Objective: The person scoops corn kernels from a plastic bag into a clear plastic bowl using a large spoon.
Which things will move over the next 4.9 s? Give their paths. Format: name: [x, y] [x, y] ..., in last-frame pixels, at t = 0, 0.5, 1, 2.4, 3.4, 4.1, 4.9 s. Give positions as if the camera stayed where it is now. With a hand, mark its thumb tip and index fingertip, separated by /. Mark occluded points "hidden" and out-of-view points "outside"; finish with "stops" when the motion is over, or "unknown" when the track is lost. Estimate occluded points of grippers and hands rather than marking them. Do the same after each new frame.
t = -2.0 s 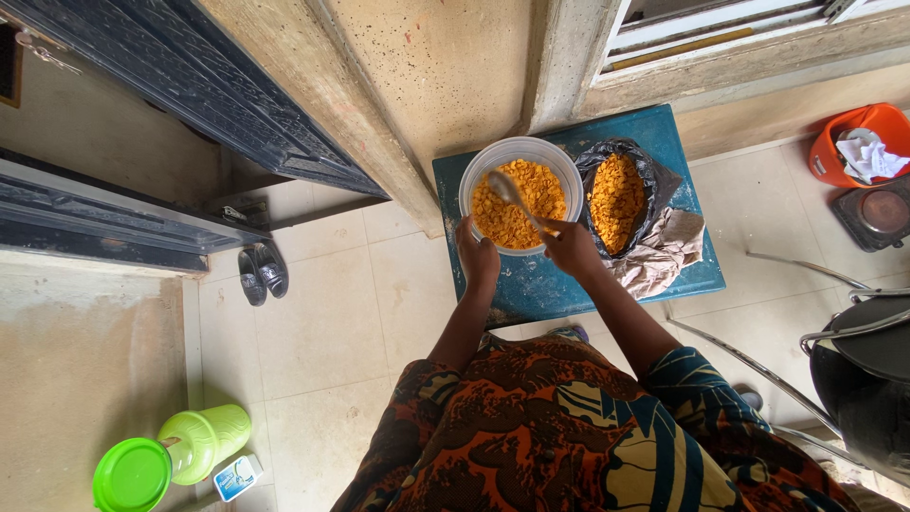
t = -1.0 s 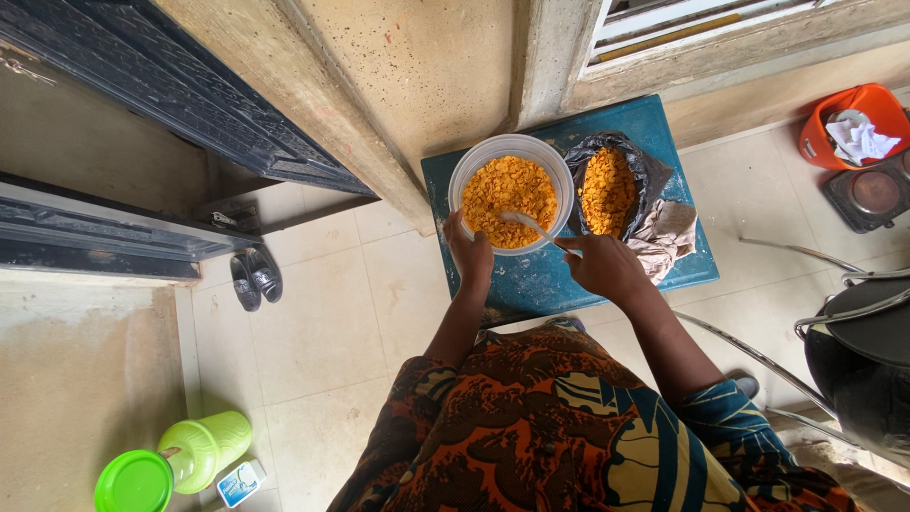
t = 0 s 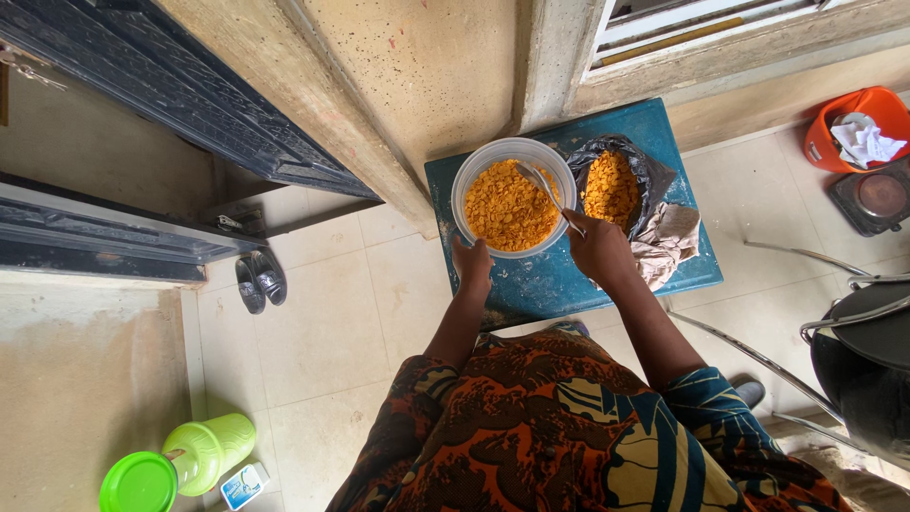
large metal spoon: [549, 195] [605, 187] [623, 197] [618, 204] [611, 212] [626, 225] [565, 210]
left hand: [482, 242]/[458, 238] [466, 238]/[458, 232] [557, 273]/[553, 270] [557, 218]/[552, 219] [560, 216]/[550, 222] [569, 238]/[560, 237] [474, 234]/[474, 221]
right hand: [571, 231]/[565, 210] [621, 230]/[622, 208] [627, 216]/[625, 192] [629, 227]/[624, 211] [636, 228]/[617, 220] [649, 248]/[633, 236] [592, 240]/[580, 226]

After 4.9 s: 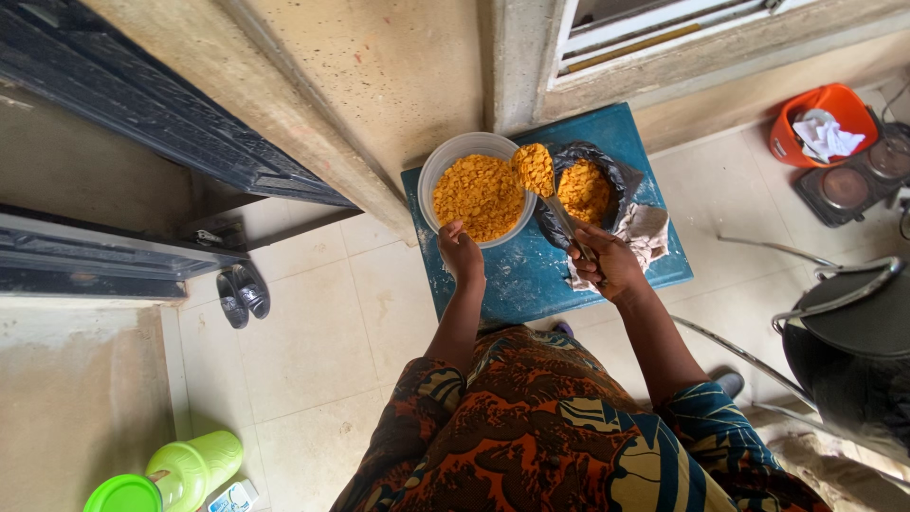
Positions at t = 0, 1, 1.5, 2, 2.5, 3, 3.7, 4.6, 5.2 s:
large metal spoon: [552, 203] [488, 232] [523, 212] [489, 231] [569, 197] [647, 220] [638, 195] [603, 200] [586, 215]
left hand: [461, 235]/[460, 223] [463, 255]/[422, 233] [461, 257]/[420, 233] [456, 256]/[416, 235] [451, 268]/[451, 271] [578, 233]/[575, 238] [572, 238]/[563, 242] [547, 220]/[513, 229] [546, 219]/[513, 232]
right hand: [581, 231]/[567, 218] [514, 261]/[509, 247] [539, 243]/[538, 226] [517, 267]/[507, 249] [604, 237]/[592, 219] [686, 253]/[670, 237] [657, 229]/[652, 210] [622, 230]/[613, 210] [611, 229]/[592, 224]

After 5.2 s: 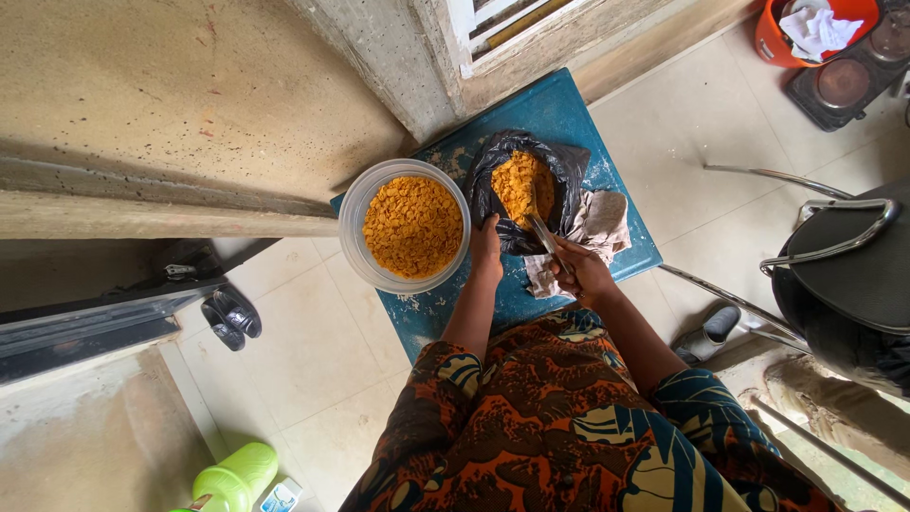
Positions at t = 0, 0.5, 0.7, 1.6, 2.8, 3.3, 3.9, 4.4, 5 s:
large metal spoon: [539, 222] [539, 216] [536, 208] [503, 221] [435, 244] [409, 270] [448, 256] [612, 254] [630, 230]
left hand: [498, 215]/[464, 219] [496, 212]/[468, 218] [493, 212]/[469, 216] [453, 222]/[450, 208] [382, 277]/[378, 259] [384, 275]/[380, 259] [424, 281]/[426, 269] [569, 255]/[564, 276] [585, 245]/[583, 248]
right hand: [562, 247]/[546, 233] [566, 245]/[553, 230] [565, 241]/[550, 225] [535, 256]/[521, 237] [462, 306]/[463, 277] [440, 314]/[438, 288] [474, 314]/[473, 284] [625, 311]/[631, 285] [651, 285]/[650, 260]

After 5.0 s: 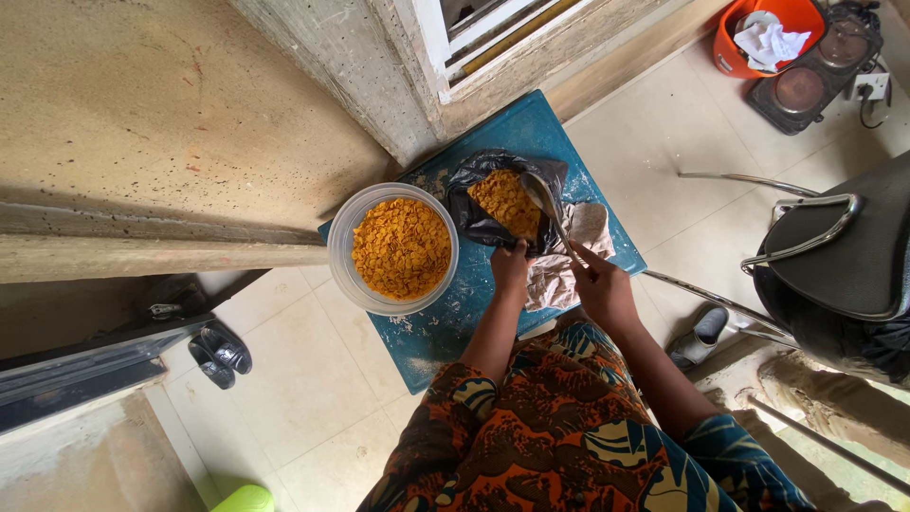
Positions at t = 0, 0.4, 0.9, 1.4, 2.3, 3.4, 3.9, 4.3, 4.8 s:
large metal spoon: [552, 216] [556, 217] [553, 225] [522, 241] [510, 237] [501, 249] [444, 251] [385, 264] [342, 250]
left hand: [523, 241]/[523, 244] [518, 255]/[521, 258] [499, 236]/[449, 244] [485, 237]/[459, 227] [477, 244]/[450, 239] [456, 253]/[445, 230] [349, 260]/[331, 242] [318, 283]/[291, 243] [313, 288]/[281, 254]
right hand: [575, 267]/[573, 244] [571, 251]/[566, 232] [567, 265]/[562, 244] [542, 264]/[535, 255] [536, 266]/[522, 256] [527, 289]/[516, 270] [471, 287]/[462, 269] [410, 301]/[408, 282] [364, 303]/[369, 276]

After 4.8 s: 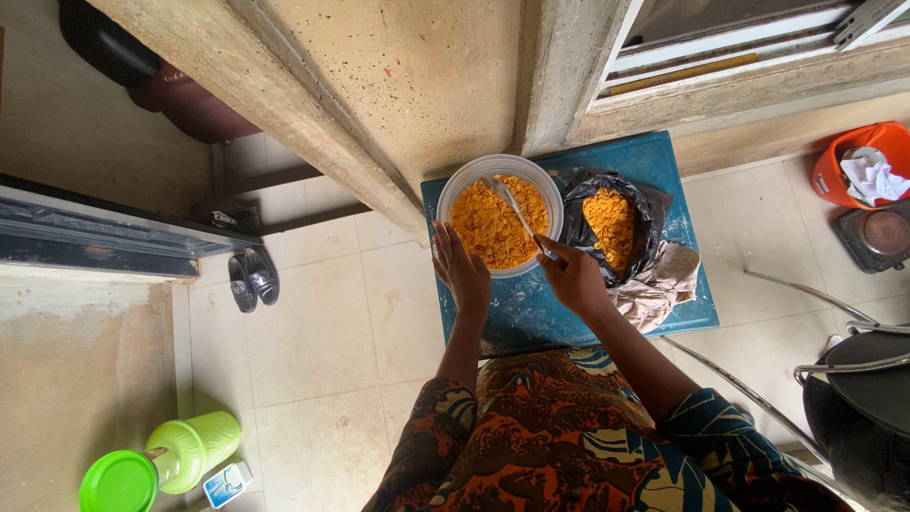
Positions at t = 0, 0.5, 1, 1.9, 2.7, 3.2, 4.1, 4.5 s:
large metal spoon: [516, 210] [482, 236] [538, 212] [512, 231] [666, 186] [661, 199] [642, 177] [611, 189]
left hand: [471, 255]/[445, 222] [463, 256]/[438, 222] [461, 258]/[439, 223] [459, 255]/[432, 224] [628, 226]/[595, 221] [583, 211]/[572, 213] [580, 201]/[531, 210] [562, 199]/[542, 190]
right hand: [542, 259]/[541, 235] [513, 270]/[506, 250] [558, 255]/[556, 233] [549, 270]/[538, 252] [692, 236]/[691, 215] [685, 235]/[677, 214] [661, 209]/[651, 189] [635, 213]/[625, 203]

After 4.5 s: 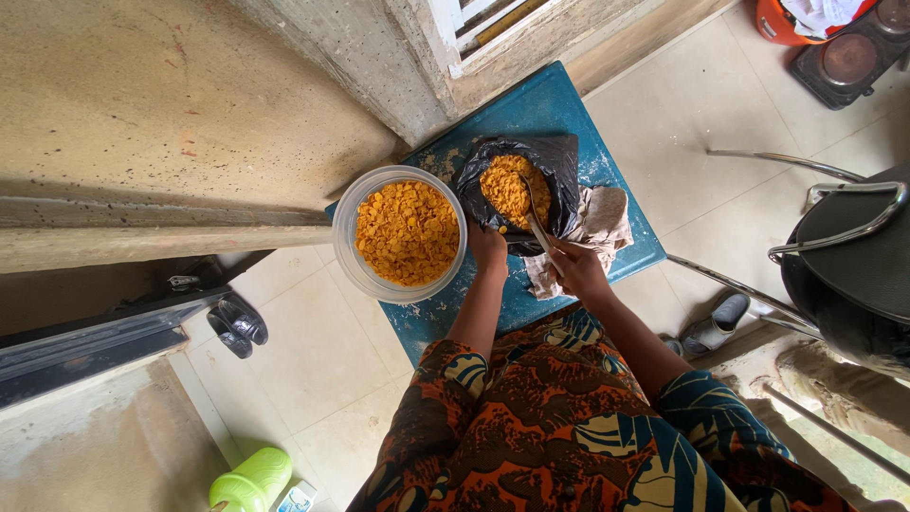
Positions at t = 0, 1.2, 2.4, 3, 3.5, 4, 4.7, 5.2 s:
large metal spoon: [535, 222] [554, 238] [529, 238] [450, 281] [423, 270] [406, 281] [404, 284] [364, 260]
left hand: [487, 226]/[470, 213] [530, 246]/[490, 226] [403, 238]/[396, 221] [364, 289]/[355, 251] [362, 294]/[348, 254] [356, 301]/[337, 255] [336, 292]/[318, 251] [324, 294]/[304, 255]
right hand: [556, 252]/[550, 237] [586, 269]/[568, 254] [562, 279]/[548, 258] [480, 316]/[471, 293] [454, 332]/[452, 302] [431, 326]/[431, 303] [432, 331]/[431, 308] [391, 304]/[389, 281]

